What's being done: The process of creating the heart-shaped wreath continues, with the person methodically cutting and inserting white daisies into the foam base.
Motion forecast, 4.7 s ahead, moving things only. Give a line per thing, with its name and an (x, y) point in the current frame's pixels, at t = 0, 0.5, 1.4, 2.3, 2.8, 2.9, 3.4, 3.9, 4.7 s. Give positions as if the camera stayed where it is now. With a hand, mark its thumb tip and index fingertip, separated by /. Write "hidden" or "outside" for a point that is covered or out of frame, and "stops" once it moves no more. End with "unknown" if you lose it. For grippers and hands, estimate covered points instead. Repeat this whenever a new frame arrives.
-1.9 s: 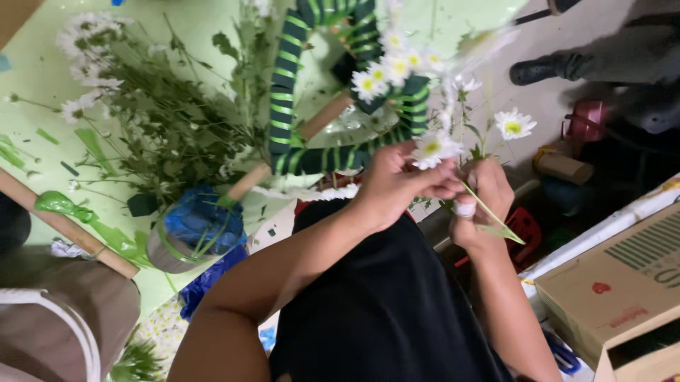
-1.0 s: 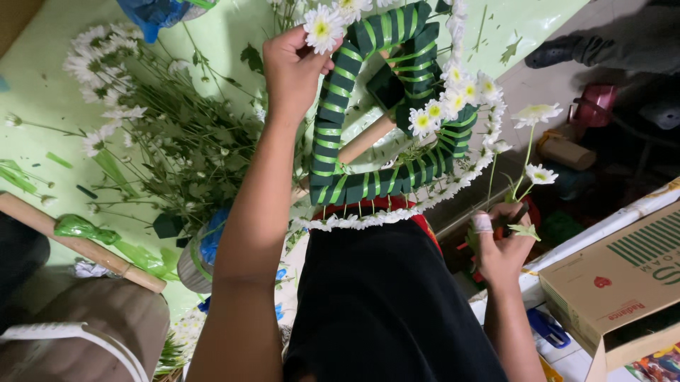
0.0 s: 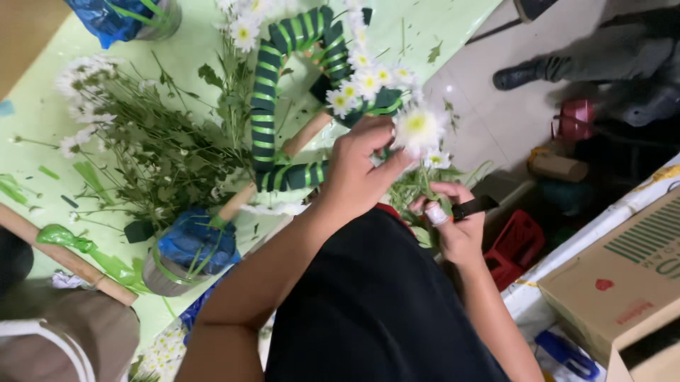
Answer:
orange-handled knife: (459, 210) (524, 226) (470, 204) (478, 199) (488, 206) (494, 208) (514, 226) (559, 185) hidden
white daisy sprig: (425, 175) (525, 183) (481, 164) (462, 167) (460, 168) (467, 165) (499, 181) (591, 128) hidden
white daisy: hidden (494, 195) (439, 173) (341, 100) stops
white daisy: (437, 159) (525, 170) (502, 166) (473, 157) (463, 158) (476, 160) (480, 197) (403, 168) (313, 85)
left hand: (419, 145)/(408, 149) (454, 200)/(454, 192) (452, 187)/(452, 185) (343, 67)/(353, 71) (463, 181)/(459, 170) (475, 190)/(470, 173) (500, 223)/(489, 213) (428, 186)/(429, 179) (320, 97)/(312, 82)
right hand: (430, 205)/(431, 185) (523, 213)/(523, 199) (478, 226)/(457, 201) (457, 188)/(478, 176) (453, 199)/(464, 177) (461, 193)/(478, 174) (481, 216)/(492, 206) (548, 158)/(611, 148) (360, 85)/(390, 90)

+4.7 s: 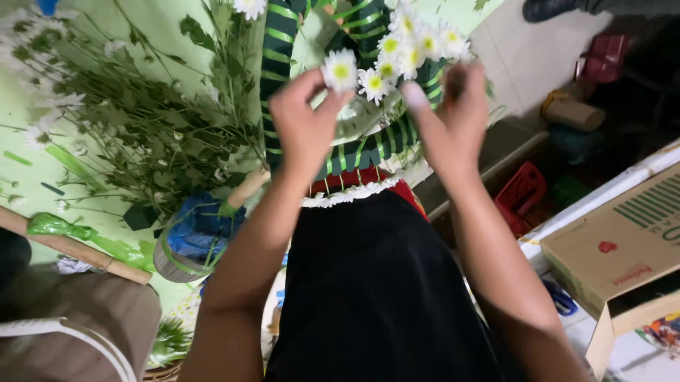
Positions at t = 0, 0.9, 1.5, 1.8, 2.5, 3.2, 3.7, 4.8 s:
orange-handled knife: hidden hidden (556, 201) (533, 233) (535, 226) (332, 109) (324, 101) (402, 178)
white daisy sprig: hidden hidden (557, 149) (529, 232) (503, 218) (224, 22) (236, 27) (238, 25)
white daisy: (340, 71) (378, 67) (363, 55) (363, 55) hidden hidden hidden hidden
left hand: (348, 86)/(340, 70) (366, 70)/(375, 62) (372, 55)/(365, 35) (546, 243)/(549, 235) (517, 231)/(501, 215) (251, 41)/(238, 26) (266, 39)/(252, 22) (96, 179)/(96, 165)
right hand: (408, 85)/(442, 85) (402, 69)/(431, 65) (542, 197)/(540, 155) (512, 235)/(506, 212) (546, 251)/(509, 217) (296, 103)/(301, 57) (281, 100)/(293, 50) (383, 186)/(363, 165)

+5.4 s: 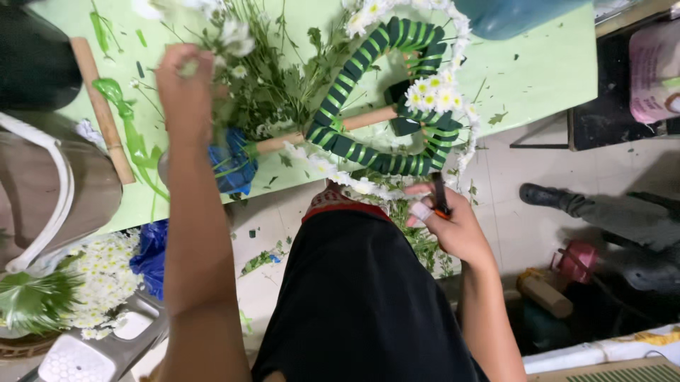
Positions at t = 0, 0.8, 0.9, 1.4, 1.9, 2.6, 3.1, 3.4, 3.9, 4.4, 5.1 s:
orange-handled knife: (440, 202) (541, 227) (561, 236) (453, 203) (441, 190) (425, 171) hidden hidden hidden (442, 201) (432, 192)
white daisy sprig: (218, 48) (575, 169) (623, 191) (487, 130) (459, 87) (457, 106) (431, 128) (559, 169) (498, 144) (492, 145) (453, 127)
white daisy: hidden (432, 213) (423, 208) (440, 160) (347, 35) (351, 46) (348, 32) stops
white daisy: hidden hidden hidden hidden hidden hidden hidden (426, 229) (421, 168) (328, 62) (343, 67)
left hand: (211, 54)/(210, 54) (456, 220)/(460, 220) (453, 221)/(456, 216) (449, 186)/(447, 182) (355, 51)/(347, 65) (360, 58)/(358, 49) (411, 124)/(413, 108) (468, 228)/(468, 213) (435, 195)/(435, 181) (336, 75)/(335, 60) (348, 74)/(350, 68)
right hand: (415, 206)/(406, 193) (537, 198)/(604, 205) (552, 208)/(567, 206) (449, 220)/(448, 202) (411, 145)/(415, 170) (409, 158)/(427, 155) (427, 195)/(428, 172) (485, 206)/(506, 190) (436, 228)/(438, 210) (430, 183)/(434, 204) (411, 175)/(441, 172)

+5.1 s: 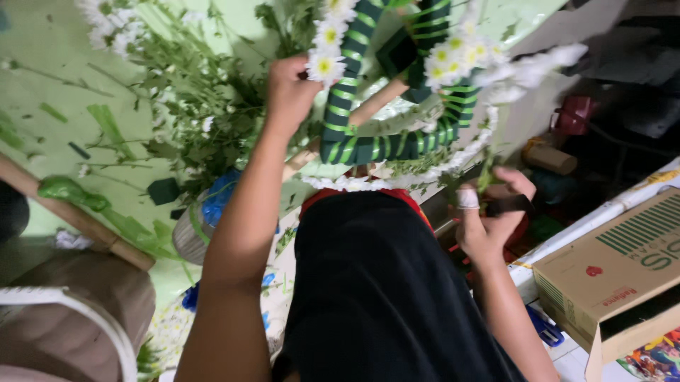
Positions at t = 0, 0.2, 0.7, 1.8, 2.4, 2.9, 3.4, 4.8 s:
orange-handled knife: (499, 206) (519, 205) (575, 222) hidden (487, 186) (487, 194) (538, 188) (479, 238)
white daisy sprig: (499, 122) (499, 124) (562, 148) (528, 118) (508, 111) (473, 115) (516, 138) (499, 192)
white daisy: hidden hidden (575, 252) (431, 150) (316, 95) (322, 91) stops
white daisy: hidden hidden hidden hidden hidden hidden (557, 282) (308, 110)
left hand: (335, 74)/(334, 67) (324, 85)/(306, 51) (588, 254)/(575, 249) (455, 167)/(453, 159) (332, 100)/(324, 89) (339, 95)/(333, 85) (550, 252)/(540, 248) (323, 118)/(316, 105)
right hand: (468, 192)/(499, 177) (487, 195)/(504, 173) (571, 212)/(561, 203) (503, 225)/(488, 201) (461, 175)/(475, 192) (473, 177)/(475, 166) (512, 185)/(509, 184) (465, 223)/(468, 233)

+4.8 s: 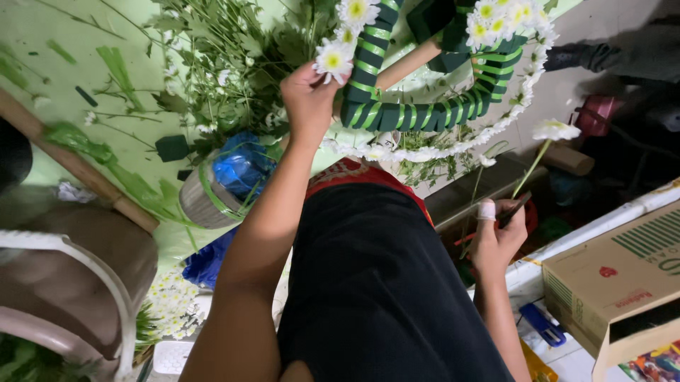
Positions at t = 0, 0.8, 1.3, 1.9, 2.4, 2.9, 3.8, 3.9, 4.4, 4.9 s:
orange-handled knife: (504, 219) (505, 214) (576, 221) (538, 236) (496, 245) (492, 234) (472, 219) (479, 194) (455, 188) (561, 192)
white daisy sprig: (531, 170) (486, 171) (542, 268) (583, 267) (535, 272) (531, 262) hidden hidden hidden hidden
white daisy: (556, 131) (500, 125) (554, 264) (427, 183) (326, 91) (336, 94) stops
white daisy sprig: hidden hidden hidden hidden hidden hidden hidden (170, 37) (393, 110) (575, 143)
left hand: (348, 74)/(342, 58) (345, 80)/(331, 43) (515, 239)/(519, 235) (432, 173)/(420, 149) (341, 97)/(332, 82) (352, 101)/(343, 84) (136, 51)/(104, 27) (160, 60)/(117, 33) (350, 143)/(346, 87) (567, 331)/(560, 330)
right hand: (490, 202)/(492, 213) (491, 199)/(486, 191) (590, 205)/(571, 183) (566, 215)/(527, 232) (527, 232)/(508, 236) (519, 222)/(508, 224) (459, 192)/(458, 209) (454, 174)/(457, 175) (413, 183)/(452, 144) (530, 182)/(560, 149)

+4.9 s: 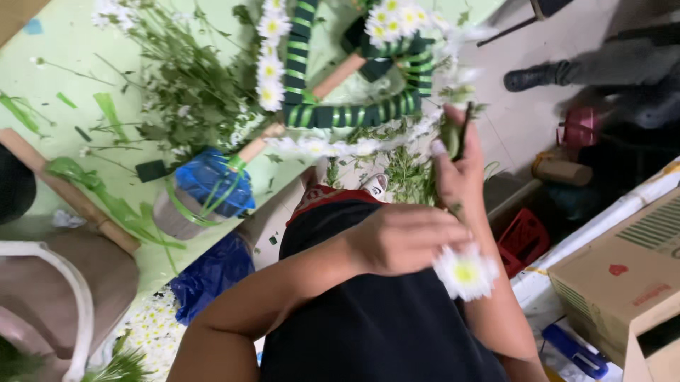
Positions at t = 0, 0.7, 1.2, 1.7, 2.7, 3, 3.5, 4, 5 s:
orange-handled knife: (462, 143) (444, 189) hidden hidden (481, 205) (491, 231) (499, 213) hidden hidden
white daisy sprig: (457, 95) (460, 110) (448, 118) (426, 117) (446, 169) (462, 193) (541, 163) (450, 176) hidden
white daisy: (465, 272) (399, 169) (270, 124) (277, 118) (265, 117) (265, 117) (265, 117) (265, 117) hidden
white daisy: hidden hidden hidden hidden (397, 124) (436, 173) (446, 240) (343, 192) (269, 133)
left hand: (456, 246)/(459, 253) (431, 191)/(422, 175) (286, 125)/(278, 115) (285, 127)/(284, 117) (439, 189)/(428, 181) (449, 196)/(442, 189) (472, 254)/(464, 249) (369, 205)/(361, 195) (274, 141)/(266, 131)
right hand: (434, 140)/(447, 104) (456, 213)/(450, 189) (422, 176)/(450, 189) (403, 169)/(415, 157) (449, 215)/(473, 154) (466, 231)/(467, 206) (488, 207)/(486, 200) (448, 247)/(437, 218) unknown

